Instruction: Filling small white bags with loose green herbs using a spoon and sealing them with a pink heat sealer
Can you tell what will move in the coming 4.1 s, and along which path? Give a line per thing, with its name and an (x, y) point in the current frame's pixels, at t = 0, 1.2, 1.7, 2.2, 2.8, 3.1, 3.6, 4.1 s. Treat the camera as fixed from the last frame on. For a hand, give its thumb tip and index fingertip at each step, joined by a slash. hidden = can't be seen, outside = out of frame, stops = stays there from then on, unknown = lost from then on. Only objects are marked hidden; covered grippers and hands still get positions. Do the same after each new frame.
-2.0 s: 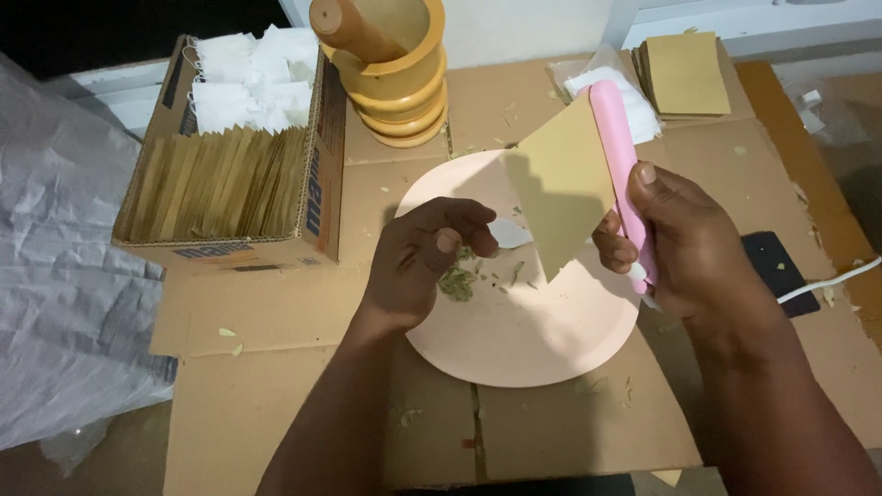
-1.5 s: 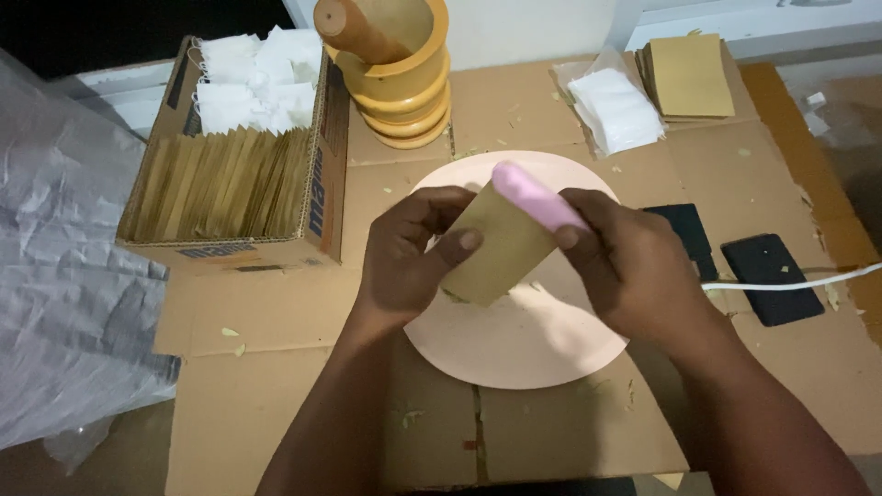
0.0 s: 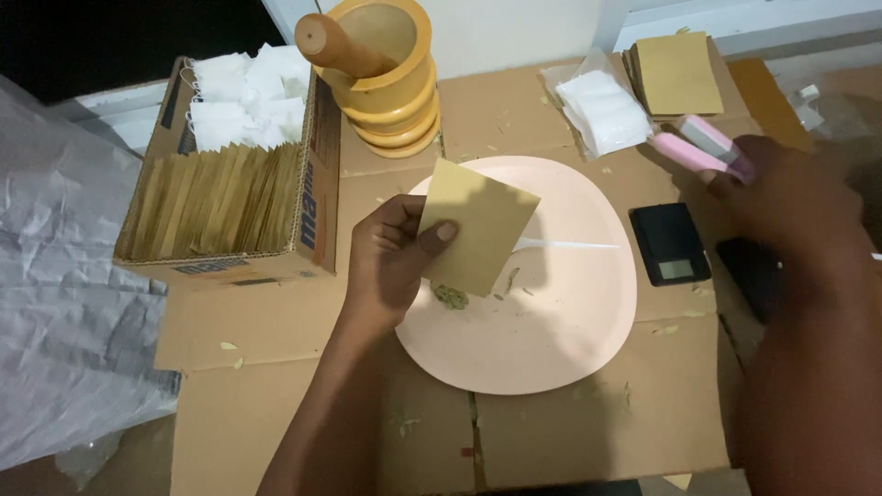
brown paper pouch: (477, 225) (477, 221) (510, 236) (505, 244) (208, 156) (125, 179) (153, 187) (164, 190)
pink heat sealer: (719, 158) (707, 180) stops
left hand: (450, 227)/(447, 210) (441, 215)/(435, 205) (463, 239)/(457, 203) (457, 227)/(457, 218) (134, 198)/(120, 190) (63, 228)/(60, 228) (108, 236)/(108, 232) (121, 241)/(125, 246)
right hand: (706, 176)/(732, 162) (520, 249)/(508, 236) (559, 219)/(547, 187) (553, 219)/(541, 194) (576, 189)/(571, 164) (569, 189)/(566, 169) (577, 192)/(572, 169) (577, 191)/(571, 168)

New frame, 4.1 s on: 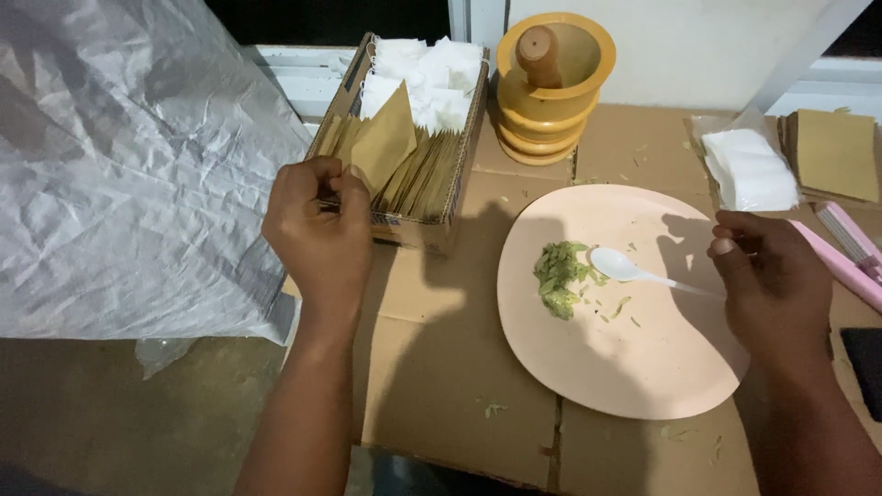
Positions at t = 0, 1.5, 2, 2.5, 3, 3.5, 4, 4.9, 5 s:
brown paper pouch: (382, 145) (410, 136) (410, 140) hidden hidden hidden hidden hidden hidden
left hand: (337, 178)/(340, 183) (385, 150)/(395, 128) (387, 178)/(382, 174) (401, 124)/(427, 104) (393, 142)/(413, 115) (392, 156)/(409, 148) (395, 155)/(410, 146) (449, 180)/(423, 129) (448, 180)/(423, 129)

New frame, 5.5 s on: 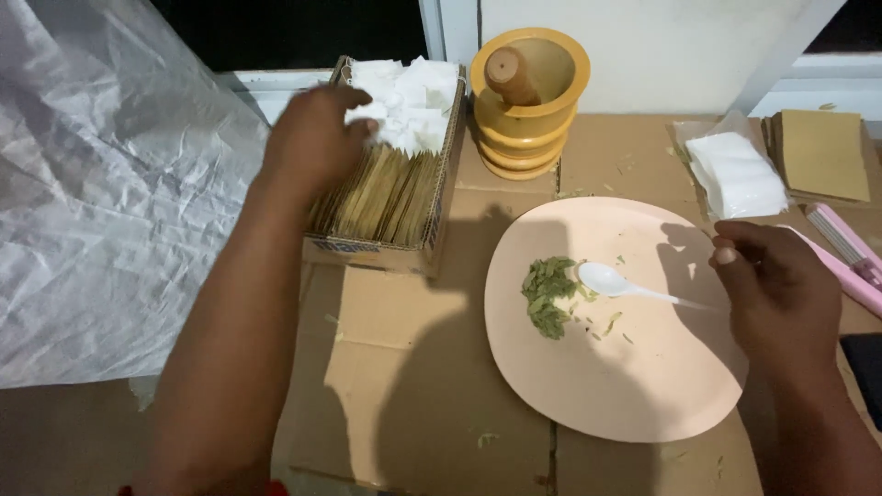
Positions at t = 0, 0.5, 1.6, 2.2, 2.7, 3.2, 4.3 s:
small white drawstring bag: hidden hidden hidden (370, 107) (353, 84) (390, 98) (607, 296)
left hand: (368, 123)/(367, 99) (356, 123)/(370, 125) (343, 121)/(372, 121) (339, 97)/(355, 97) (333, 62)/(333, 58) (374, 79)/(362, 83) (610, 283)/(611, 258)
right hand: (722, 248)/(722, 229) (718, 256)/(718, 240) (665, 264)/(654, 252) (648, 266)/(642, 251) (664, 273)/(657, 254) (670, 276)/(664, 257) (629, 305)/(635, 268)

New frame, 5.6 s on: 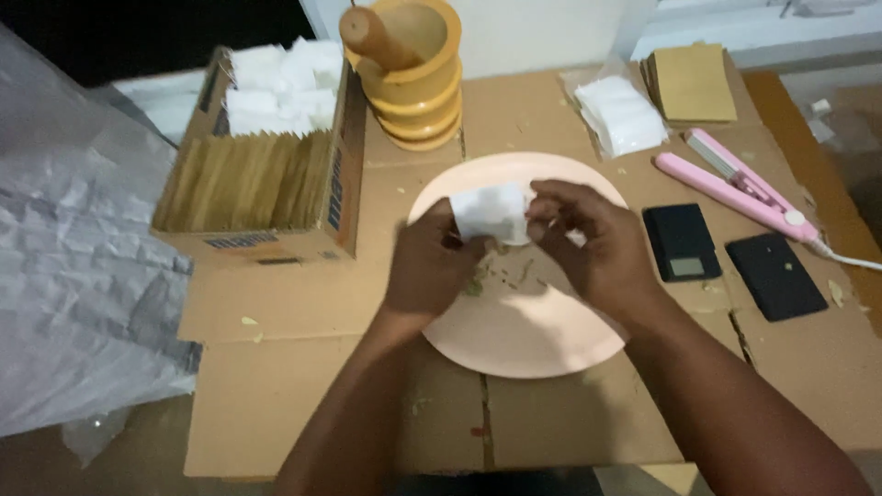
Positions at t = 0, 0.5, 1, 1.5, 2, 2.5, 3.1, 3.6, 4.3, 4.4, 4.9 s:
small white drawstring bag: (491, 215) (466, 206) (469, 206) (475, 211) (495, 220) (508, 231) (530, 226) (720, 159) (691, 214) (688, 214) (678, 225)
left hand: (486, 236)/(481, 217) (468, 233)/(469, 205) (473, 238)/(472, 219) (479, 241)/(476, 228) (493, 250)/(490, 230) (505, 262)/(496, 247) (511, 258)/(503, 234) (467, 219)/(463, 208) (478, 228)/(475, 216) stops
right hand: (535, 227)/(538, 184) (711, 236)/(706, 212) (700, 287)/(713, 260) (720, 279)/(726, 245) (557, 242)/(554, 210) (543, 242)/(540, 231) (562, 232)/(558, 224) (744, 173)/(745, 174) (712, 215)/(723, 220) (707, 216)/(718, 219) (713, 220)/(711, 205)

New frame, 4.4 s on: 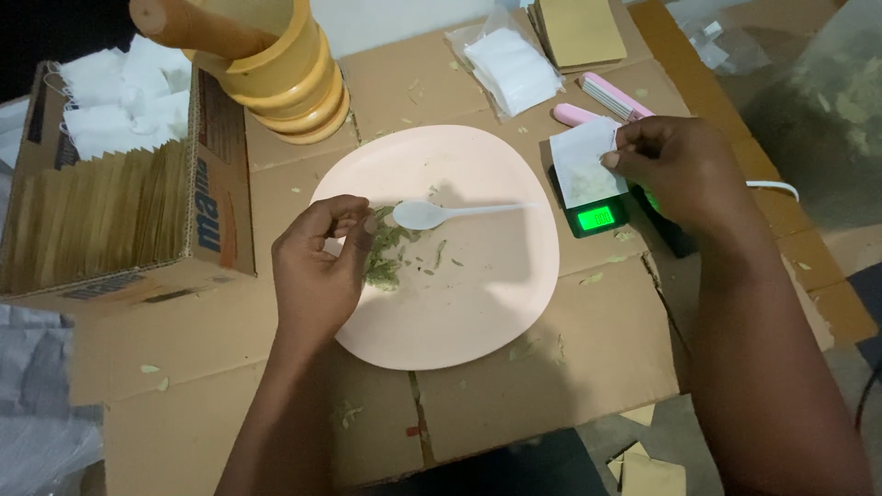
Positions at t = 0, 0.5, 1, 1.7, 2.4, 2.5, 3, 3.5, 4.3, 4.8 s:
small white drawstring bag: (587, 163) (579, 175) (580, 174) (580, 174) (580, 174) (580, 174) (580, 174) (580, 174) (580, 174) (570, 174)
right hand: (606, 161)/(617, 162) (611, 164)/(609, 148) (665, 124)/(663, 110) (673, 124)/(665, 111) (674, 121)/(667, 110) (674, 123)/(666, 110) (673, 122)/(667, 109) (675, 123)/(666, 110) (674, 121)/(667, 110) (592, 149)/(604, 136)

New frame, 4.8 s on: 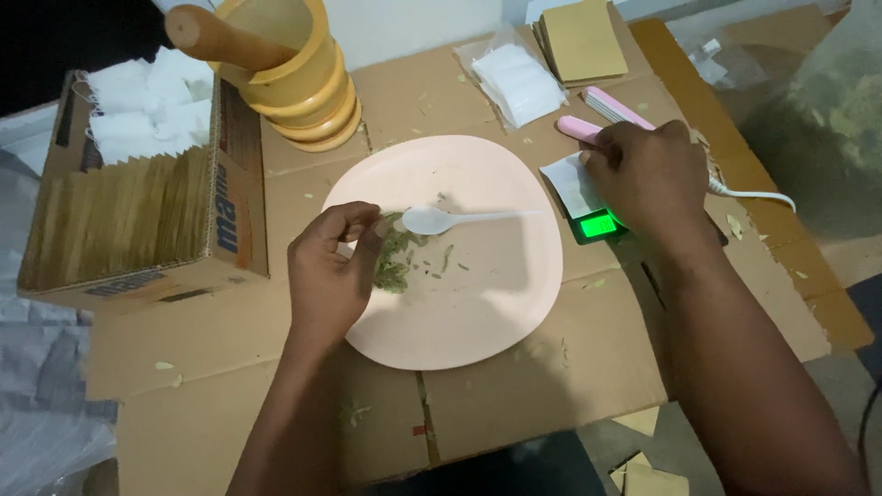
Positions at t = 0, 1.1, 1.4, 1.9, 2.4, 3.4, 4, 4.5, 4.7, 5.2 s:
small white drawstring bag: (573, 183) (573, 187) (561, 168) (403, 225) (374, 227) (393, 235) (404, 235) (407, 225) (407, 226) (367, 213)
white plastic spoon: (463, 218) (463, 218) (463, 218) (460, 218) (457, 218) (448, 194) (445, 210) (449, 199) (449, 200) (472, 186)
left hand: (373, 227)/(377, 209) (372, 228)/(377, 209) (386, 226)/(388, 222) (415, 229)/(392, 192) (344, 216)/(352, 210) (364, 224)/(376, 219) (379, 230)/(387, 200) (386, 243)/(384, 202) (388, 242)/(390, 205) (355, 217)/(360, 204)
right hand: (595, 159)/(606, 147) (584, 149)/(582, 136) (584, 125)/(580, 105) (429, 210)/(416, 177) (465, 228)/(460, 206) (480, 171)/(463, 185) (468, 190)/(447, 198) (478, 177)/(459, 191) (475, 183)/(457, 188) (507, 194)/(490, 178)

